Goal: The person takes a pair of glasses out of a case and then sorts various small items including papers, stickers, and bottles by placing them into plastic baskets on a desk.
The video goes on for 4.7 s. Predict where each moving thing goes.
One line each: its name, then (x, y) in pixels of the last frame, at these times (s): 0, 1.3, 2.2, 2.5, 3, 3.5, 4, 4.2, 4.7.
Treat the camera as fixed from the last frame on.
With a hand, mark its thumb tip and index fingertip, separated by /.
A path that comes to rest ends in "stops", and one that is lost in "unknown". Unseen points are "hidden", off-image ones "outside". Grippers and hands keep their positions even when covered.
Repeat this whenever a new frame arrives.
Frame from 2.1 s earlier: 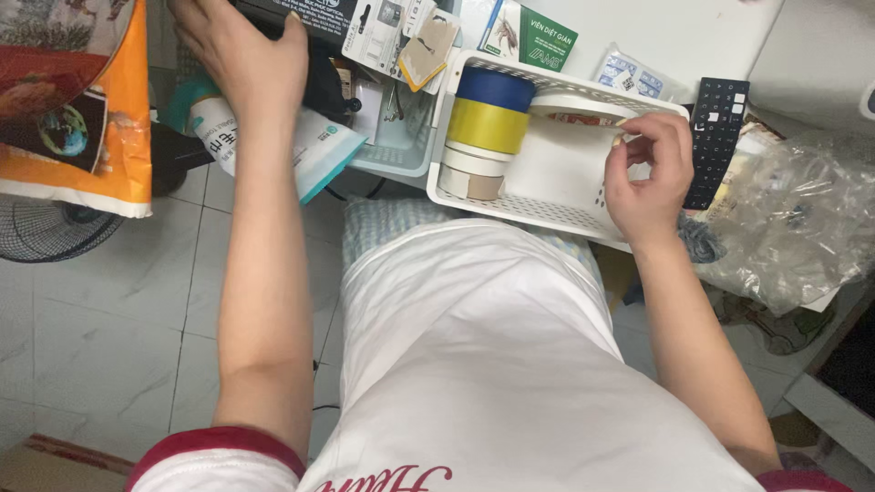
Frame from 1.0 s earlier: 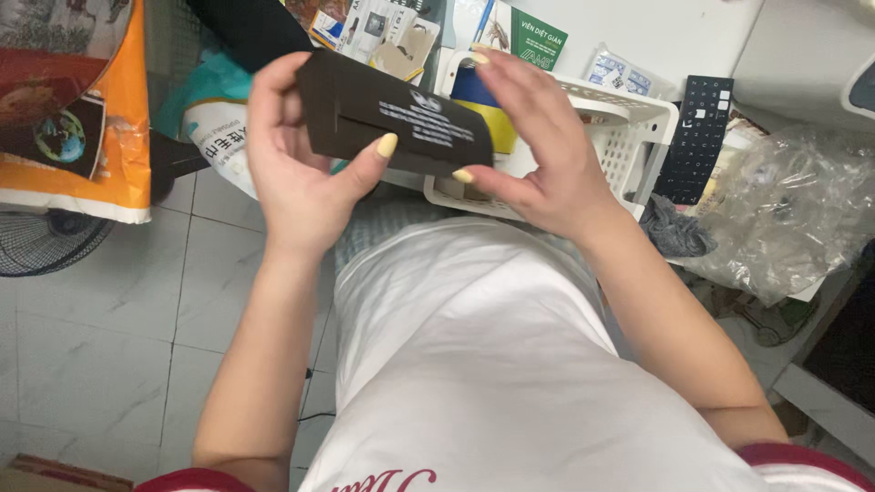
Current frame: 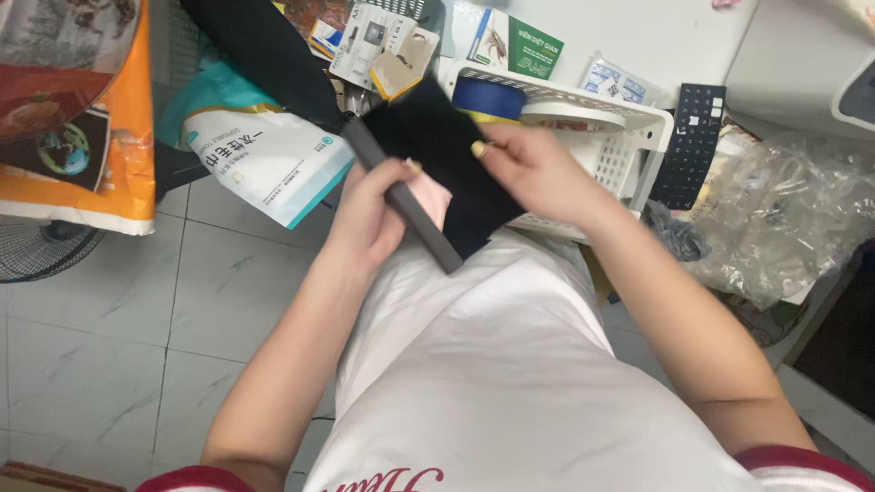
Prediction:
black glasses case: (431, 171) (445, 141) (453, 141) (440, 113) (456, 124) (460, 110) (452, 104) (455, 109) (456, 113)
pink cleaning cloth: (429, 197) (474, 170) (501, 133) (517, 127) (486, 148) (460, 97) (455, 93) (452, 105) (452, 108)
left hand: (406, 163)/(402, 151) (422, 134)/(429, 113) (415, 124)/(434, 119) (404, 90)/(439, 72) (419, 96)/(466, 77) (365, 78)/(428, 52) (374, 87)/(419, 54) (378, 85)/(420, 57) (399, 106)/(437, 74)
right hand: (469, 155)/(466, 151) (507, 148)/(496, 122) (527, 101)/(564, 111) (574, 144)/(611, 156) (471, 89)/(486, 87) (510, 177)/(514, 159) (502, 168)/(503, 158) (503, 192)/(497, 183) (476, 118)/(484, 95)

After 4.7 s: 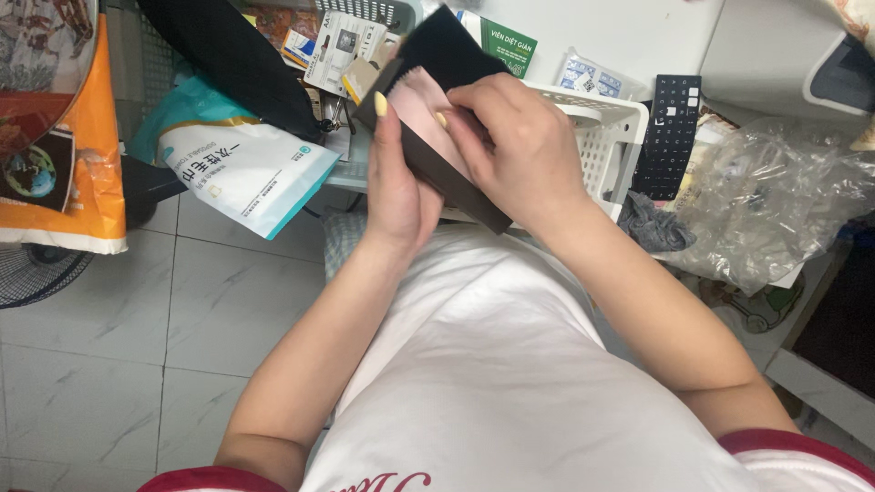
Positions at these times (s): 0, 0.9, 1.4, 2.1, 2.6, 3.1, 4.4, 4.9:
black glasses case: (435, 116) (337, 207) (327, 209) (332, 181) (400, 132) (417, 134) (572, 146) (631, 30)
pink cleaning cloth: (427, 112) (336, 217) (332, 218) (335, 190) (391, 142) (408, 133) hidden hidden
thin metal-framed glasses: hidden (331, 110) (330, 33) (339, 54) (386, 124) (407, 145) hidden hidden
white carded hook package: (342, 52) (329, 44) hidden hidden hidden hidden outside outside
small yellow-edged card packet: (366, 75) (353, 72) (287, 12) hidden hidden hidden outside outside
left hand: (376, 112)/(414, 78) (239, 202)/(286, 168) (232, 202)/(283, 170) (237, 180)/(282, 142) (330, 138)/(384, 105) (349, 126)/(400, 101) (436, 178)/(433, 143) (423, 186)/(432, 166)
right hand: (452, 120)/(457, 98) (371, 66)/(377, 5) (351, 40)/(382, 26) (375, 28)/(371, 21) (441, 155)/(445, 145) (451, 169)/(440, 153) (600, 176)/(599, 145) (661, 40)/(673, 28)

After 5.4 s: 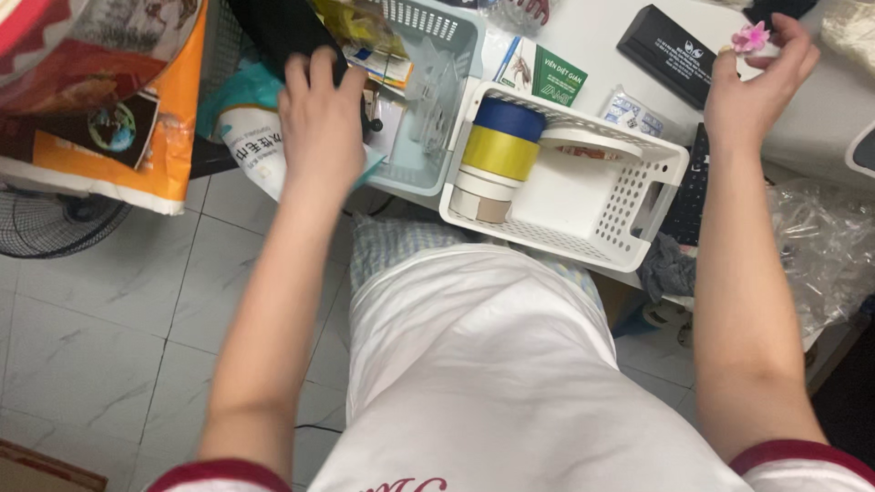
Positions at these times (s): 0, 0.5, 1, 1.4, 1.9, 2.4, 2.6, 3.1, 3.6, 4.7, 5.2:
black drawstring pouch: (290, 34) (299, 31) (500, 149) (535, 139) (579, 207) (593, 233) (592, 241) (639, 235) (521, 221) (771, 82) (732, 48)
left hand: (342, 121)/(359, 74) (319, 83)/(334, 60) (496, 74)/(470, 48) (541, 160)/(539, 125) (536, 209)/(566, 167) (568, 272)/(577, 193) (552, 254)/(561, 206) (597, 265)/(607, 223) (552, 299)/(512, 265) (498, 252)/(497, 238) (349, 216)/(360, 157)
right hand: (730, 75)/(771, 28) (705, 93)/(729, 59) (482, 230)/(488, 137) (512, 207)/(521, 155) (598, 242)/(616, 233) (596, 243)/(616, 242) (607, 263)/(633, 253) (608, 256)/(637, 236) (511, 263)/(521, 241) (851, 83)/(852, 62) (816, 81)/(766, 92)

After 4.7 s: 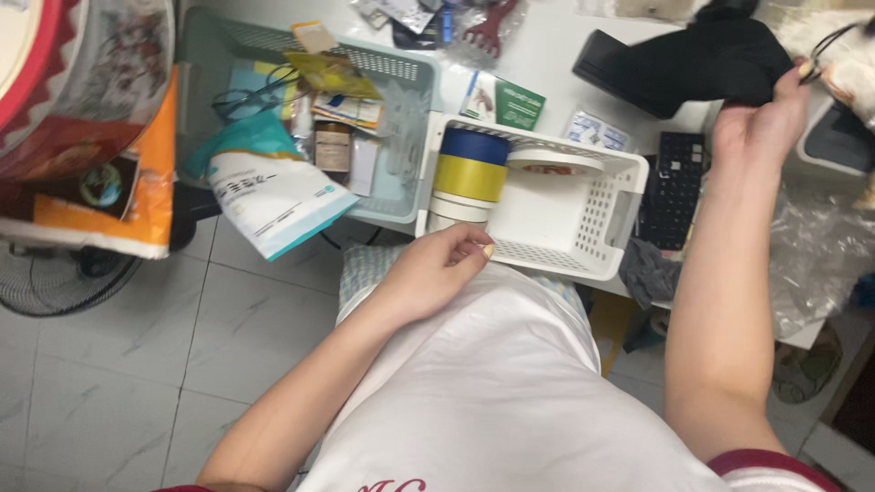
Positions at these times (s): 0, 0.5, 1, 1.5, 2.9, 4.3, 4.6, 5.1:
black drawstring pouch: (704, 66) (623, 56) stops
teal and white towel packet: (269, 187) (269, 187) (327, 137) (417, 149) (480, 30) stops
dark-framed round glasses: (254, 93) (254, 93) (254, 93) (254, 93) hidden (613, 32) (570, 30) (537, 43)
left hand: (486, 252)/(485, 241) (345, 235)/(350, 179) (290, 195)/(287, 160) (336, 165)/(347, 145) (299, 76)/(282, 41) (428, 202)/(423, 176) (399, 197)/(397, 174) (394, 208)/(387, 183)
right hand: (802, 65)/(799, 46) (773, 68)/(731, 83) (704, 89)/(741, 51) (518, 184)/(503, 175) (594, 2)/outside (629, 24)/(608, 32) (584, 25)/(575, 35) (603, 29)/(600, 10)

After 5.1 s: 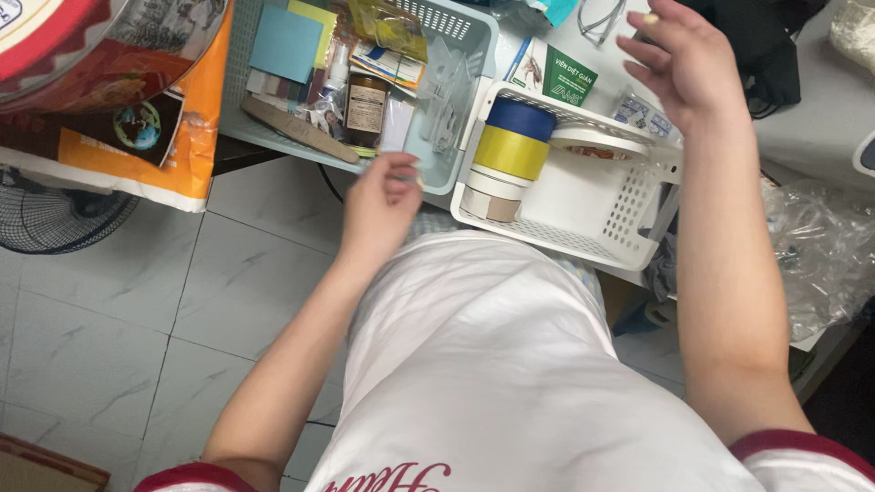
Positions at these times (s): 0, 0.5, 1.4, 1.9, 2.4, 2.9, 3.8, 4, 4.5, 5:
brown bottle with green cap: (365, 107) (367, 97) (392, 103) (496, 151) (646, 49) (629, 47) (626, 58) stops
clear plastic adhesive holder: (444, 120) (444, 120) (444, 120) (444, 120) (444, 120) (444, 120) (437, 115) (399, 101) (498, 157) (571, 210)
left hand: (417, 189)/(413, 163) (388, 117)/(343, 75) (405, 127)/(358, 93) (465, 171)/(455, 130) (452, 182)/(443, 137) (398, 172)/(383, 138) (437, 95)/(427, 94) (410, 100)/(399, 90) (468, 174)/(477, 87) (549, 228)/(569, 166)
right hand: (660, 25)/(656, 3) (617, 135)/(618, 117) (604, 128)/(602, 103) (535, 157)/(532, 119) (650, 46)/(684, 28) (623, 60)/(658, 28) (668, 97)/(701, 47) (664, 98)/(700, 53) (532, 184)/(533, 144) (561, 232)/(569, 214)

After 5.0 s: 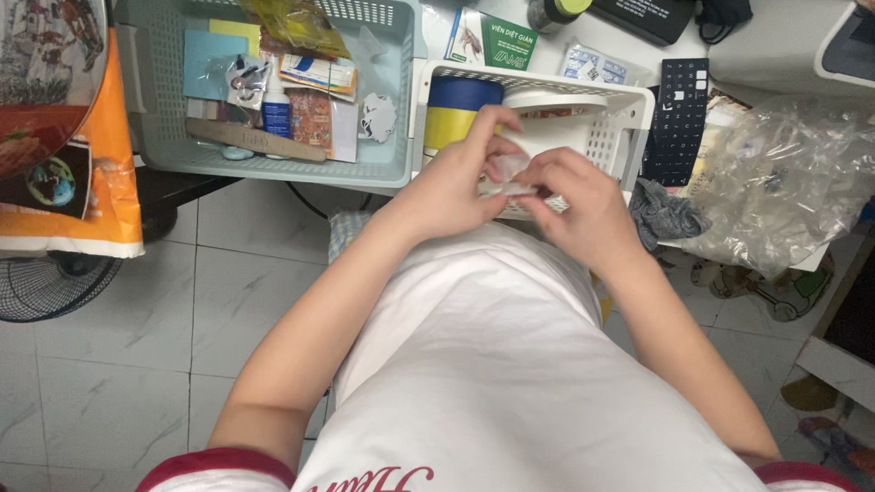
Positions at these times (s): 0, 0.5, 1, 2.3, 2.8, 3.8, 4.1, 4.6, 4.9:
clear plastic adhesive holder: (509, 178) (550, 130) (532, 114) (529, 136) (529, 136) (529, 136) (529, 136) hidden hidden
clear plastic adhesive holder: (369, 48) (369, 48) (369, 48) (365, 70) (556, 139) (537, 130) (540, 136) hidden hidden
clear bag of white stickers: (377, 116) (377, 116) (377, 116) (377, 116) (377, 116) (373, 130) (351, 134) (469, 165) (469, 179)
yellow translucent packet: (294, 26) (294, 26) (294, 26) (273, 15) (282, 34) stops
left hand: (508, 199)/(513, 130) (525, 156)/(542, 89) (346, 116)/(342, 92) (338, 85)/(330, 74) (543, 155)/(556, 120) (359, 118)/(331, 115) (346, 110)/(334, 110) (416, 138)/(430, 109) (419, 90)/(432, 99)
right hand: (519, 201)/(523, 180) (570, 144)/(574, 134) (542, 140)/(544, 121) (557, 124)/(559, 97) (553, 153)/(554, 134) (540, 160)/(553, 141) (566, 176)/(585, 157) (500, 103)/(480, 105) (497, 119)/(479, 127)

